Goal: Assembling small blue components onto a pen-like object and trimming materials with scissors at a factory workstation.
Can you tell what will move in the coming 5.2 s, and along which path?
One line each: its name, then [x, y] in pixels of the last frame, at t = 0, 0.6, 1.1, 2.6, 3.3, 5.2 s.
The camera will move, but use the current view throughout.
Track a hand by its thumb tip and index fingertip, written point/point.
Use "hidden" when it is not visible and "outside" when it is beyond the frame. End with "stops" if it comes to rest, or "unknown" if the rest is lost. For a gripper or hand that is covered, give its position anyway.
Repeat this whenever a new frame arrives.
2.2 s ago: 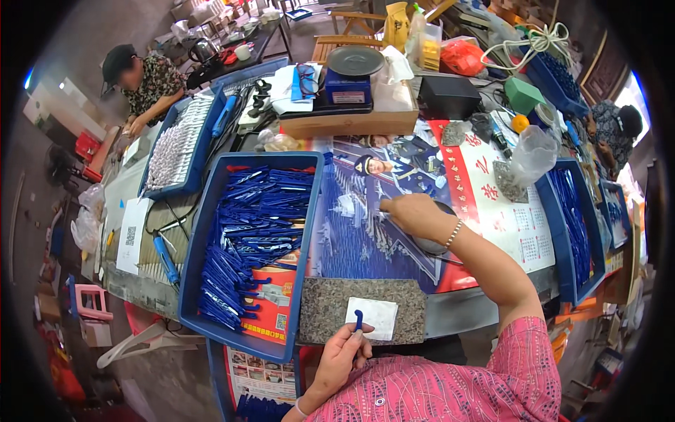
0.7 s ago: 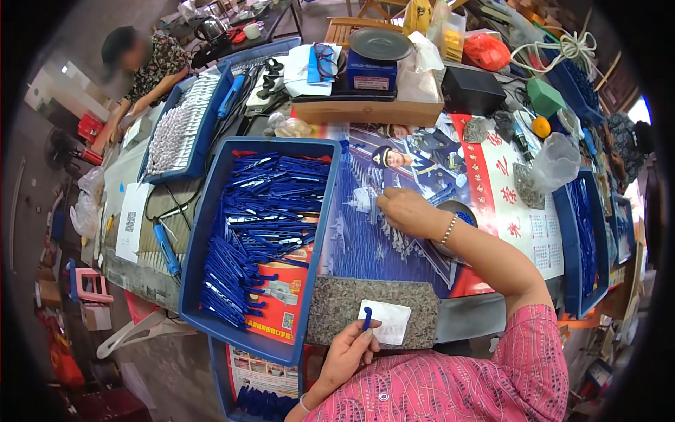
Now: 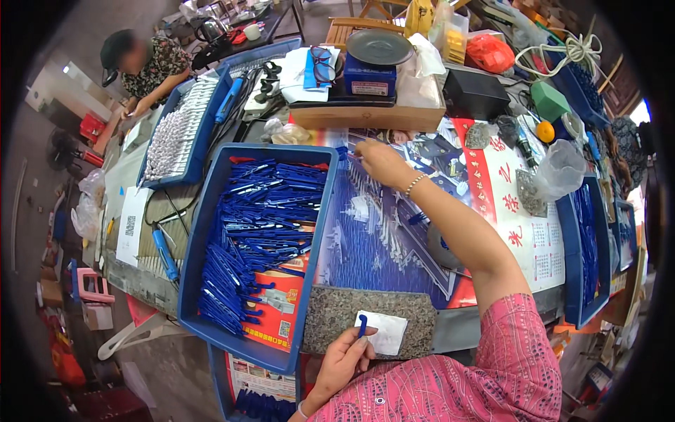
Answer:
blue pen-like plastic handle with hooked end: [362, 327] [404, 348] [408, 327] [394, 342] hidden [384, 344]
metal file tool with dark handle: hidden [478, 281] [478, 281] [478, 281] [478, 281] [481, 239]
left hand: [364, 341]/[374, 333] [398, 358]/[402, 348] [407, 347]/[413, 331] [408, 364]/[423, 356] outside [388, 358]/[403, 357]
right hand: [365, 158]/[361, 154] [414, 348]/[411, 341] [434, 343]/[439, 334] unknown

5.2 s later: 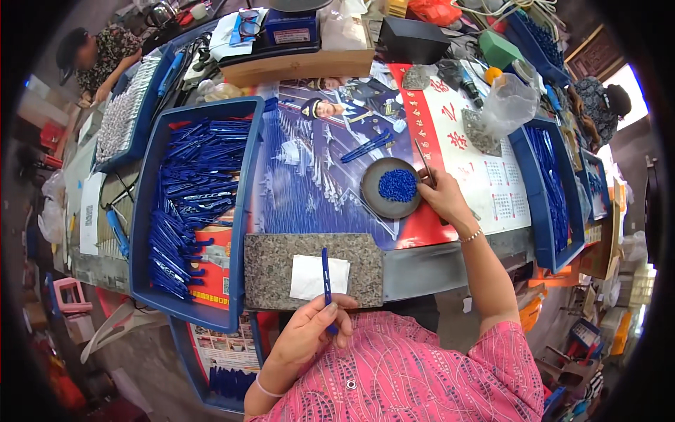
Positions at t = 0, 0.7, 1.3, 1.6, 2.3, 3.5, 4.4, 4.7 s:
blue pen-like plastic handle with hooked end: [327, 289] [374, 285] [376, 288] [381, 286] [378, 282] [337, 270] [355, 264] [355, 265]
metal file tool with dark handle: [431, 179] [407, 254] [398, 256] [403, 253] [408, 249] [395, 196] [422, 244] [420, 246]
left hand: [333, 305]/[352, 304] [382, 305]/[392, 297] [369, 312]/[375, 304] [368, 314]/[377, 301] [362, 315]/[372, 306] [328, 305]/[337, 297] [345, 301]/[355, 292] [344, 301]/[354, 293]
right hand: [420, 186]/[421, 180] [393, 266]/[386, 261] [384, 267]/[380, 266] [390, 264]/[386, 265] [393, 255]/[389, 257] [394, 208]/[400, 204] [419, 260]/[412, 257] [417, 263]/[411, 259]

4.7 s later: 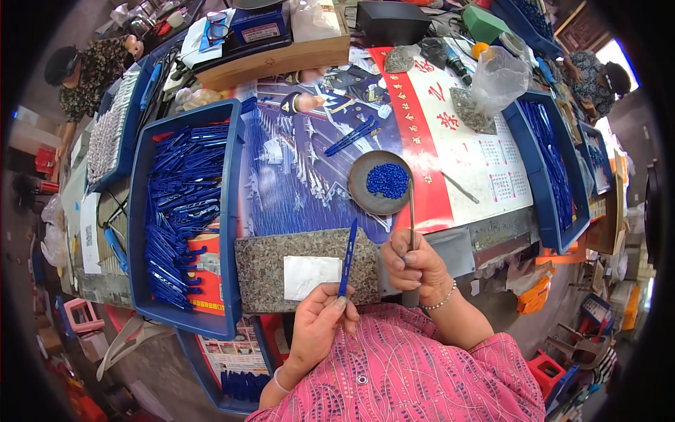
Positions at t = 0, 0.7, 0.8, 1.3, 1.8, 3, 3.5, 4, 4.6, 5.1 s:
blue pen-like plastic handle with hooked end: [347, 262] [350, 262] [350, 262] [345, 262] [351, 256] [353, 261] [354, 262] [361, 271] [366, 278] [365, 277]
metal file tool with dark handle: [412, 238] [412, 243] [410, 244] [409, 254] [406, 252] [402, 262] [393, 279] [389, 288] [376, 303] [373, 297]
left hand: [339, 300]/[349, 291] [341, 299]/[352, 291] [341, 300]/[352, 291] [337, 300]/[344, 290] [342, 291]/[347, 283] [346, 299]/[353, 288] [352, 302]/[355, 283] [354, 308]/[355, 292] [357, 315]/[351, 303] [357, 318]/[353, 301]
right hand: [410, 256]/[403, 253] [410, 254]/[399, 251] [409, 253]/[398, 252] [388, 266]/[390, 264] [385, 264]/[376, 258] [377, 283]/[378, 263] [367, 296]/[371, 279] [366, 299]/[374, 285] [367, 308]/[371, 305] [366, 309]/[369, 304]

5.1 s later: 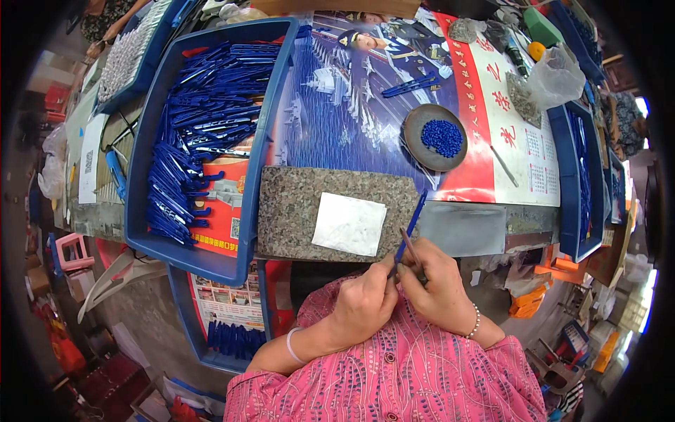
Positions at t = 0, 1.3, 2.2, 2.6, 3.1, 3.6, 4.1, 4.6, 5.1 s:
blue pen-like plastic handle with hooked end: [408, 232] [395, 241] [362, 229] [361, 229] [364, 228] [374, 227] [370, 228] [368, 229] [392, 262]
metal file tool with dark handle: [413, 256] [414, 228] [403, 220] [391, 234] [415, 262] [433, 291] [404, 256] [384, 253] [417, 238]
left hand: [390, 279]/[390, 257] [380, 275]/[383, 274] [362, 269]/[373, 265] [362, 271]/[372, 273] [365, 268]/[375, 275] [363, 268]/[371, 281] [368, 269]/[377, 281] [363, 271]/[372, 282] [369, 304]/[378, 318]
right hand: [404, 268]/[409, 264] [393, 247]/[390, 239] [385, 226]/[381, 224] [382, 232]/[372, 221] [402, 264]/[393, 247] [387, 286]/[396, 272] [386, 252]/[379, 246] [364, 252]/[360, 244] [398, 246]/[386, 256]

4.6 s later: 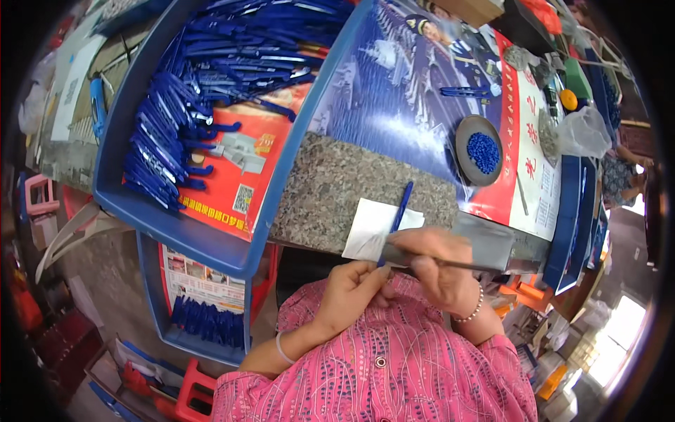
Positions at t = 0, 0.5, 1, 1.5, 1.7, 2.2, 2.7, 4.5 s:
blue pen-like plastic handle with hooked end: [395, 225] [432, 269] [433, 267] [441, 274] [444, 274] [414, 284] [177, 318] hidden
metal file tool with dark handle: [438, 262] [465, 250] [465, 249] [485, 258] [477, 259] [449, 269] [388, 298] [478, 252]
left hand: [384, 270]/[388, 283] [397, 311]/[400, 324] [408, 287]/[413, 300] [411, 289]/[414, 283] [409, 294]/[414, 292] [375, 304]/[377, 300] [188, 326]/[185, 325] [511, 361]/[536, 337]
right hand: [422, 258]/[405, 246] [452, 257]/[429, 262] [447, 257]/[433, 261] [461, 262]/[457, 256] [459, 263]/[452, 256] [420, 280]/[417, 270] [366, 294]/[348, 293] [474, 263]/[433, 240]

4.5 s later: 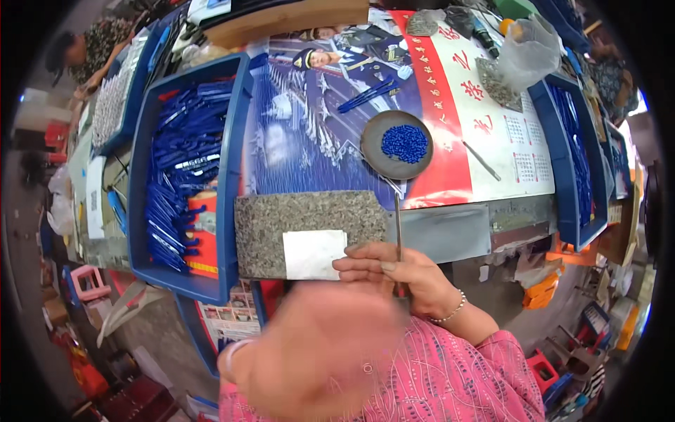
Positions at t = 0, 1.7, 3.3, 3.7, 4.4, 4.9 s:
metal file tool with dark handle: [400, 249] [418, 247] [432, 251] [438, 238] [442, 232] [423, 243]
blue pen-like plastic handle with hooked end: [368, 97] [368, 97] [368, 97] [368, 97] [372, 95] [315, 237]
left hand: [373, 363]/[390, 340] outside/[389, 419] unknown
right hand: [385, 263]/[352, 250] [410, 244]/[372, 236] [415, 251]/[400, 253] [420, 260]/[413, 257] [429, 230]/[406, 220] [411, 242]/[383, 234]

